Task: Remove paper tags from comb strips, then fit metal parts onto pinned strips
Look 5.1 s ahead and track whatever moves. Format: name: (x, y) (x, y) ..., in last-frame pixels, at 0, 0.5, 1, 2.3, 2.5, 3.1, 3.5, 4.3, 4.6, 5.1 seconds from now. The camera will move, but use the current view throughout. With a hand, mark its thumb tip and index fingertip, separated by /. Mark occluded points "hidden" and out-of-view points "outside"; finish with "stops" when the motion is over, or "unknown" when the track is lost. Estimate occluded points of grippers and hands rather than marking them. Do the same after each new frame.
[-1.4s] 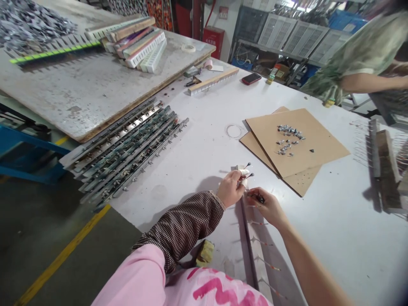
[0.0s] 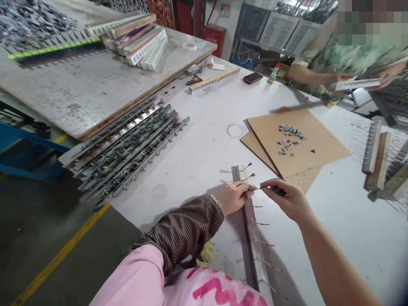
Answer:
long grey pinned strip: (253, 236) (254, 236) (252, 235) (256, 225) stops
handful of small dark metal parts: (277, 190) (275, 193) (276, 196) (275, 191) (271, 188) (266, 186) (271, 190) (272, 196) (276, 202) (273, 192)
left hand: (252, 193)/(255, 190) (251, 192)/(252, 192) (258, 193)/(260, 187) (256, 188)/(258, 185) (255, 188)/(256, 186) (253, 188)/(254, 187) (254, 188)/(253, 188) (247, 181)/(251, 175) (254, 191)/(256, 184) (256, 193)/(255, 192)
right hand: (263, 188)/(261, 188) (259, 190)/(257, 189) (271, 184)/(270, 187) (268, 185)/(268, 185) (258, 185)/(263, 186) (255, 183)/(258, 186) (258, 187)/(256, 185) (271, 182)/(267, 181) (274, 187)/(271, 187) (257, 189)/(261, 190)

